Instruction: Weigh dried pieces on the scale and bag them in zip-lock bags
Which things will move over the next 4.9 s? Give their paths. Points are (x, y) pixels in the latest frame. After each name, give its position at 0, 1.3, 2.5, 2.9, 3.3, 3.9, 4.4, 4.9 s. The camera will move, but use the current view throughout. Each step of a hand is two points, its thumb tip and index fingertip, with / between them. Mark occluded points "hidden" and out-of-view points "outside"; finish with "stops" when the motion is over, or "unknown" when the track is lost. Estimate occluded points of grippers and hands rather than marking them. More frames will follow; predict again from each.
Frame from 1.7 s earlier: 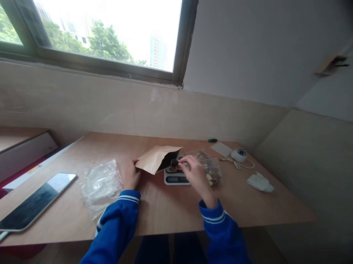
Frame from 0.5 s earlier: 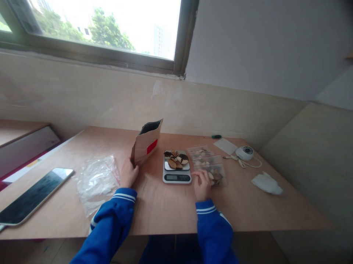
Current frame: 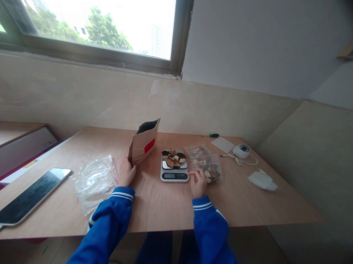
brown paper pouch with red label: (144, 143) (149, 152) (151, 160) (145, 147) (139, 142) (136, 139) (141, 142) (138, 142)
left hand: (136, 163)/(133, 157) (130, 166)/(130, 156) (133, 163)/(131, 156) (131, 164)/(129, 157) (133, 161)/(128, 159) (133, 158)/(125, 157) (131, 156)/(119, 150) (113, 173)/(114, 171)
right hand: (194, 174)/(188, 176) (163, 158)/(158, 158) unknown

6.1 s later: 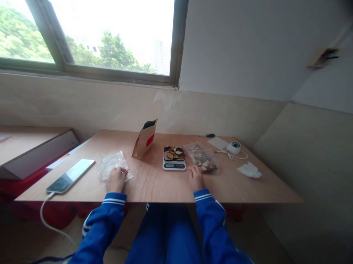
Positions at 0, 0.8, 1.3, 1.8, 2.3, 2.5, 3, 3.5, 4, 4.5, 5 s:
clear zip-lock bag: (115, 168) (149, 168) (166, 161) (158, 155) (152, 160) stops
left hand: (126, 170)/(125, 172) (157, 177)/(152, 167) (160, 169)/(164, 165) (146, 159)/(148, 160) (145, 160)/(146, 163) (146, 160)/(147, 163) (146, 160)/(147, 161) stops
right hand: (192, 172)/(186, 170) (161, 176)/(159, 177) (165, 167)/(166, 170) (173, 159)/(173, 162) (183, 158)/(180, 156) (182, 155)/(180, 155) (171, 153)/(169, 151) (173, 157)/(170, 154) (169, 150)/(169, 149) (173, 150)/(170, 148) (175, 155)/(175, 152)

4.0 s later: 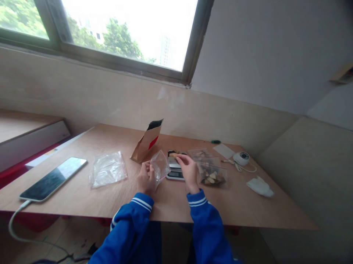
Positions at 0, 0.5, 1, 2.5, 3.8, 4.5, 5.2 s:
pile of dried brown slices: (177, 155) (176, 156) (177, 156) (170, 155) (158, 166) (159, 168) (160, 175)
right hand: (177, 158)/(176, 156) (181, 157)/(177, 154) (180, 161)/(179, 158) (173, 151)/(168, 150) (175, 157)/(171, 151) (185, 155)/(184, 157) (171, 168)/(168, 160)

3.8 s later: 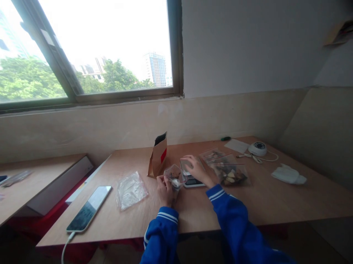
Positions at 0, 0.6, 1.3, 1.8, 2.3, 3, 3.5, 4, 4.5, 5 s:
clear zip-lock bag: (174, 178) (173, 179) (177, 183) (181, 187) (192, 190) (193, 190) (195, 188) (196, 198) (202, 203) (197, 206)
pile of dried brown slices: (175, 177) (176, 179) (179, 186) (181, 193) (188, 192) (191, 193) (193, 192) (197, 201) (203, 206) (202, 210)
right hand: (187, 164)/(182, 160) (197, 161)/(197, 163) (186, 176)/(182, 169) (193, 175)/(191, 177) (207, 181)/(206, 182) (208, 180)/(205, 181) (206, 182)/(202, 180) (219, 187)/(214, 188) (225, 192)/(222, 192) (196, 202)/(193, 198)

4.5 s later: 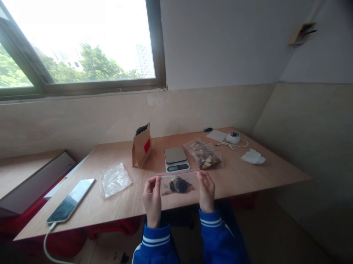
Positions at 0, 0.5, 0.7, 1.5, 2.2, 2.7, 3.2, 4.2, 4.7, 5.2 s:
clear zip-lock bag: (178, 183) (173, 186) (175, 187) (175, 189) (173, 188) (175, 188) (174, 188) (174, 189) (190, 188) (210, 171)
pile of dried brown slices: (179, 186) (176, 188) (175, 189) (176, 191) (174, 189) (176, 190) (174, 190) (175, 190) (191, 189) (211, 173)
left hand: (159, 179)/(159, 179) (166, 183)/(167, 182) (168, 184)/(170, 183) (168, 184)/(169, 182) (165, 181)/(165, 181) (169, 183)/(168, 180) (170, 183)/(171, 182) (159, 179)/(163, 181) (171, 181)/(176, 182) (155, 178)/(149, 173)
right hand: (198, 173)/(196, 174) (171, 183)/(169, 179) (173, 182)/(174, 184) (177, 181)/(175, 183) (182, 178)/(180, 183) (180, 179)/(178, 184) (175, 181)/(174, 177) (191, 179)/(186, 181) (208, 172)/(202, 172) (208, 172)/(220, 164)

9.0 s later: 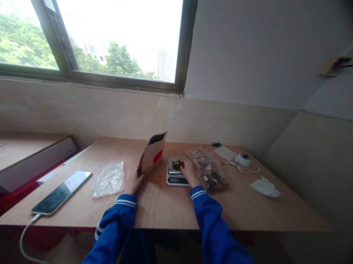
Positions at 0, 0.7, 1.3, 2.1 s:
right hand: (182, 165)/(179, 161) (179, 168)/(177, 163) (179, 164)/(179, 163) (175, 155)/(169, 151)

